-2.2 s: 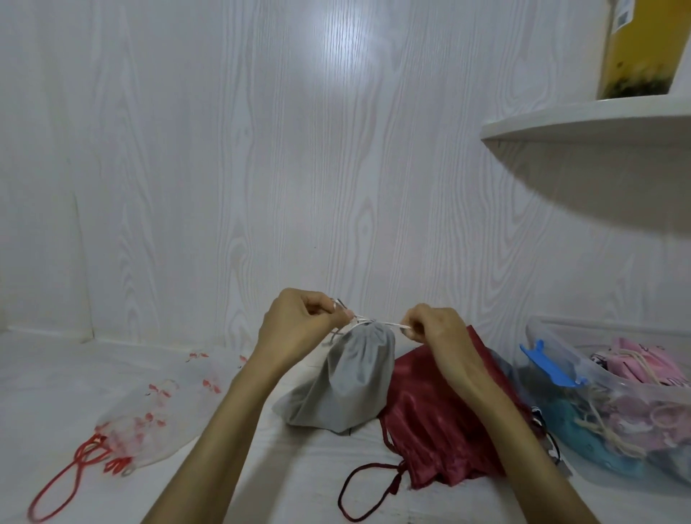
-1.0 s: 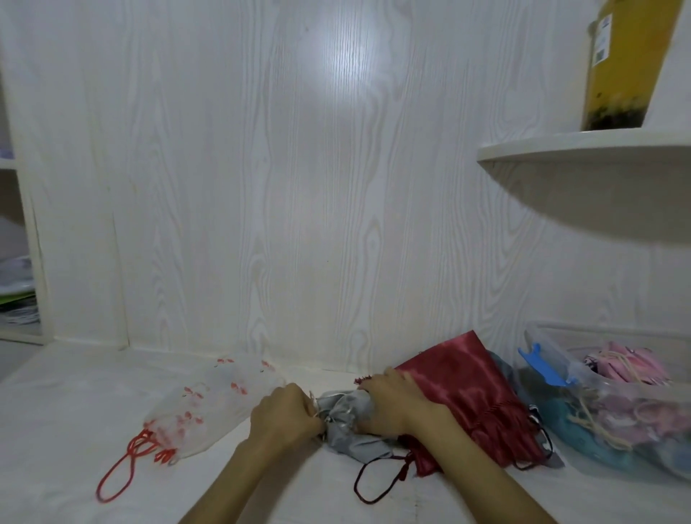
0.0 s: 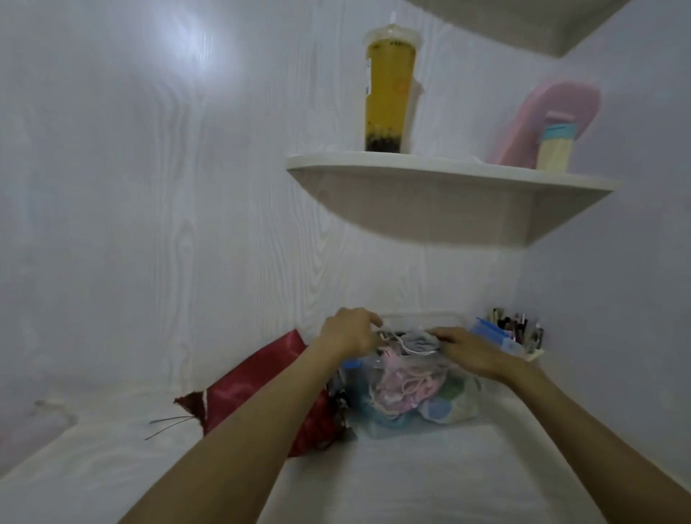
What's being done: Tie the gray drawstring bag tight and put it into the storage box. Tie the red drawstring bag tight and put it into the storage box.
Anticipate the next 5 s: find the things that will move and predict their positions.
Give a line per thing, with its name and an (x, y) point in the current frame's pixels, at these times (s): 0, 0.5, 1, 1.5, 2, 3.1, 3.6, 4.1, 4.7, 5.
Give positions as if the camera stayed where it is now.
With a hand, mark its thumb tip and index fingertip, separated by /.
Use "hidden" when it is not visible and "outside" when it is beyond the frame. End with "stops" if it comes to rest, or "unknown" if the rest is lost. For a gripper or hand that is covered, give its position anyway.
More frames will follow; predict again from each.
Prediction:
red satin drawstring bag: (265, 384) (265, 384) (265, 384) (178, 443) (178, 449) (169, 479) (167, 469) (151, 461) (154, 458) (147, 459)
left hand: (382, 340)/(380, 324) (409, 353)/(405, 356) (263, 370)/(279, 365) (114, 492)/(155, 466) outside/(49, 494) outside/(24, 491) (61, 510)/(63, 517) outside (101, 521)/(119, 482) (105, 515)/(98, 512)
right hand: (437, 347)/(418, 340) (427, 349)/(426, 359) (380, 349)/(359, 352) (217, 480)/(187, 463) (268, 477)/(269, 457) (314, 466)/(313, 430) (266, 464)/(266, 468) (309, 470)/(296, 468) (233, 460)/(239, 442) (178, 501)/(186, 494)

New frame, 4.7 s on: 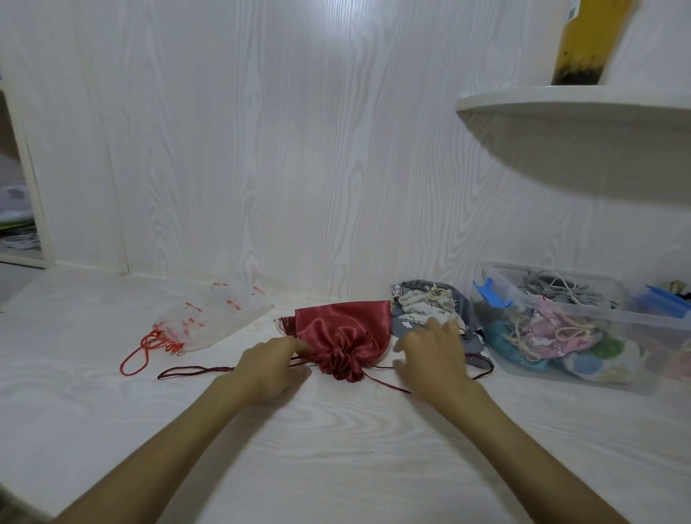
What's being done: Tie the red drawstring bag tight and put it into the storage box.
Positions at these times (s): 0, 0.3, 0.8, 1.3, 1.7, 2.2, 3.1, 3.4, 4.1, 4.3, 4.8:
red satin drawstring bag: (342, 336) (338, 335) (350, 342) (350, 347) (356, 352) (345, 328) (346, 319) (367, 333) (385, 334) (376, 328) (346, 322)
left hand: (314, 364)/(318, 346) (314, 362)/(307, 360) (308, 350)/(295, 365) (290, 371)/(297, 371) (312, 341)/(310, 366) (295, 322)/(312, 323) (346, 277)/(357, 286) (373, 312)/(378, 326) (379, 296)/(389, 316) (374, 289)/(386, 308) (351, 279)/(366, 295)
right hand: (399, 352)/(400, 342) (360, 368)/(362, 366) (387, 363)/(385, 368) (369, 381)/(373, 389) (365, 391)/(368, 400) (361, 341)/(356, 341) (367, 325)/(370, 337) (389, 279)/(405, 296) (390, 288)/(384, 282) (374, 305)/(365, 295) (422, 275)/(416, 261)

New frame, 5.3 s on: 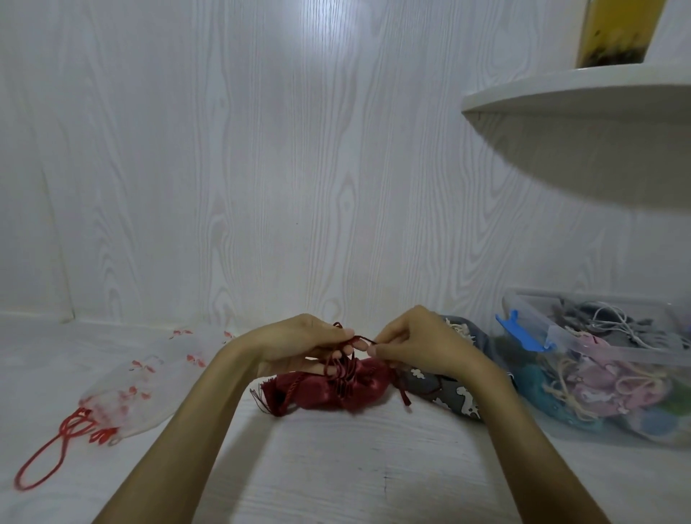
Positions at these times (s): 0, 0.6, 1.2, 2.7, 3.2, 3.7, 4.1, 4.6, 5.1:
red satin drawstring bag: (340, 386) (330, 376) (340, 367) (340, 372) (343, 373) (345, 347) (350, 366) (331, 378) (341, 403)
left hand: (357, 332)/(369, 349) (356, 332)/(362, 326) (353, 306)/(350, 298) (346, 305)/(346, 304) (348, 307)/(351, 309) (306, 296)/(318, 299) (311, 309)/(308, 307) (307, 358)/(325, 367) (339, 384)/(342, 409)
right hand: (365, 350)/(365, 349) (358, 337)/(347, 340) (358, 312)/(349, 333) (448, 392)/(443, 361) (361, 322)/(360, 335) (387, 320)/(382, 329) (371, 365)/(376, 378) (352, 387)/(358, 402) (356, 360)/(378, 388)

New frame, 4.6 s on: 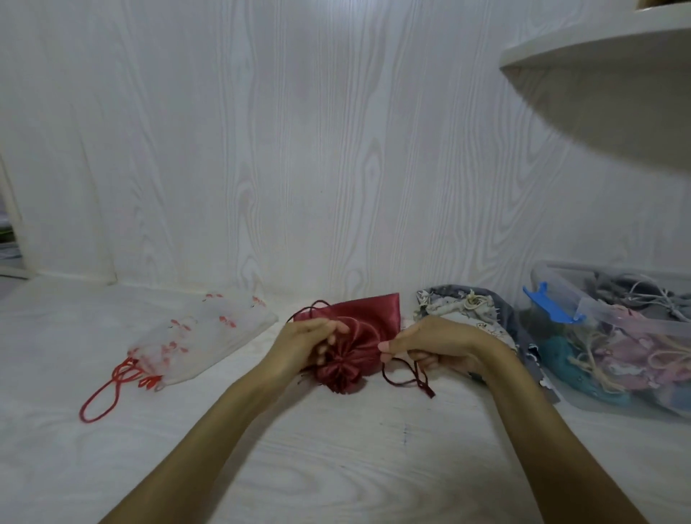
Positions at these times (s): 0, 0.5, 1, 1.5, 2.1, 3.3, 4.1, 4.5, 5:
red satin drawstring bag: (354, 340) (364, 363) (398, 378) (379, 360) (349, 338) (349, 352) (370, 362) (385, 353) (429, 367)
left hand: (332, 321)/(349, 330) (362, 346)/(365, 369) (385, 360)/(406, 384) (357, 333)/(370, 354) (351, 339)/(357, 327) (340, 315)/(347, 306) (320, 307)/(322, 314) (290, 287)/(291, 322) (391, 307)/(398, 312)
right hand: (375, 350)/(380, 364) (379, 323)/(400, 350) (372, 286)/(357, 282) (385, 327)/(386, 328) (366, 310)/(348, 306) (350, 308)/(348, 313) (364, 302)/(393, 327) (380, 310)/(386, 324) (433, 315)/(424, 285)

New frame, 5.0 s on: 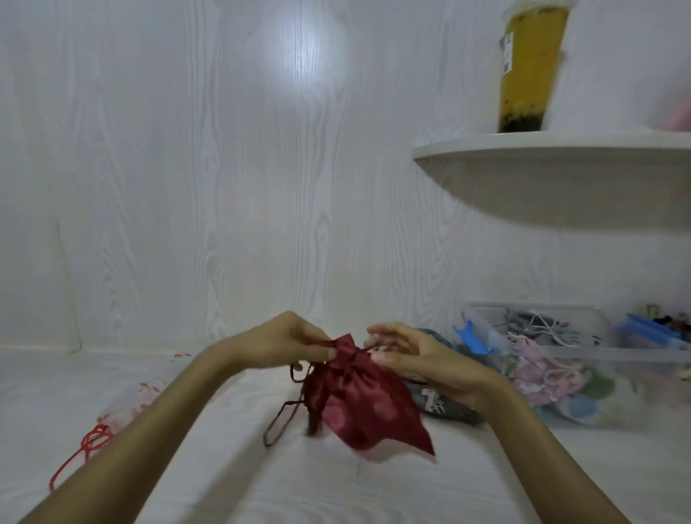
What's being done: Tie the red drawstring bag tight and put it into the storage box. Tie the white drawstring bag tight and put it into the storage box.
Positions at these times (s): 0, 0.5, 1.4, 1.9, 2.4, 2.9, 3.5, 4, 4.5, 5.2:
red satin drawstring bag: (365, 402) (492, 311) (535, 318) (528, 320) (538, 313) stops
white printed drawstring bag: (421, 357) (421, 357) (421, 357) (421, 357) (421, 357) (402, 361) (355, 285) (306, 417) (303, 419) (311, 409)
left hand: (336, 355)/(342, 358) (463, 243)/(468, 239) (518, 330)/(515, 338) (512, 320)/(518, 316) (391, 347)/(400, 338) (392, 346)/(393, 336) (335, 248)/(340, 259) (282, 462)/(271, 436) (233, 451)/(234, 442) (300, 431)/(300, 428)
right hand: (366, 359)/(363, 333) (510, 309)/(471, 299) (553, 328)/(536, 319) (546, 323)/(533, 314) (442, 338)/(427, 337) (413, 357)/(415, 337) (398, 265)/(387, 269) (347, 470)/(355, 424) (366, 449)/(373, 462) (330, 439)/(333, 426)

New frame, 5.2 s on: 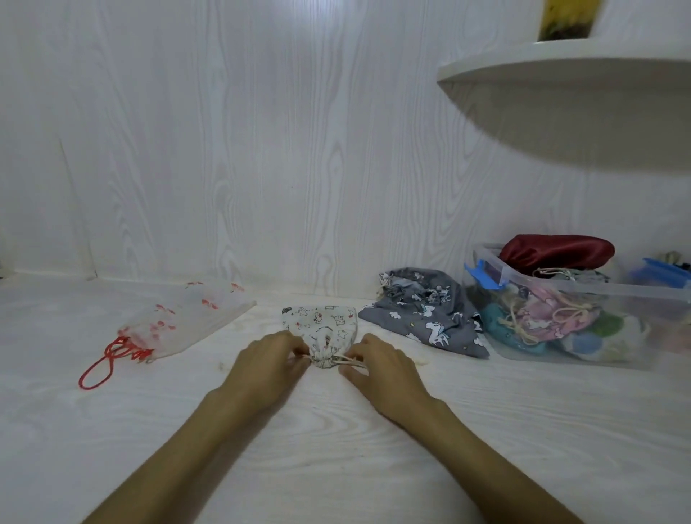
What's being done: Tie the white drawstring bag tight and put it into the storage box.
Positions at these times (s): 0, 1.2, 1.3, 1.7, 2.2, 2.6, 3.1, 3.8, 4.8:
white printed drawstring bag: (322, 332) (322, 326) (324, 328) (323, 306) (320, 282) (326, 304) (337, 320) (332, 305) (328, 304)
left hand: (310, 350)/(311, 349) (314, 337)/(317, 361) (303, 322)/(314, 342) (297, 261)/(309, 266) (302, 225)/(318, 227) (323, 267)/(334, 277) (357, 306)/(353, 321) (344, 272)/(351, 288) (335, 264)/(335, 255)
right hand: (340, 358)/(342, 349) (340, 346)/(335, 349) (331, 352)/(327, 353) (339, 286)/(337, 303) (346, 251)/(344, 266) (347, 313)/(352, 329) (351, 257)/(366, 278) (359, 274)/(358, 279) (335, 260)/(330, 270)

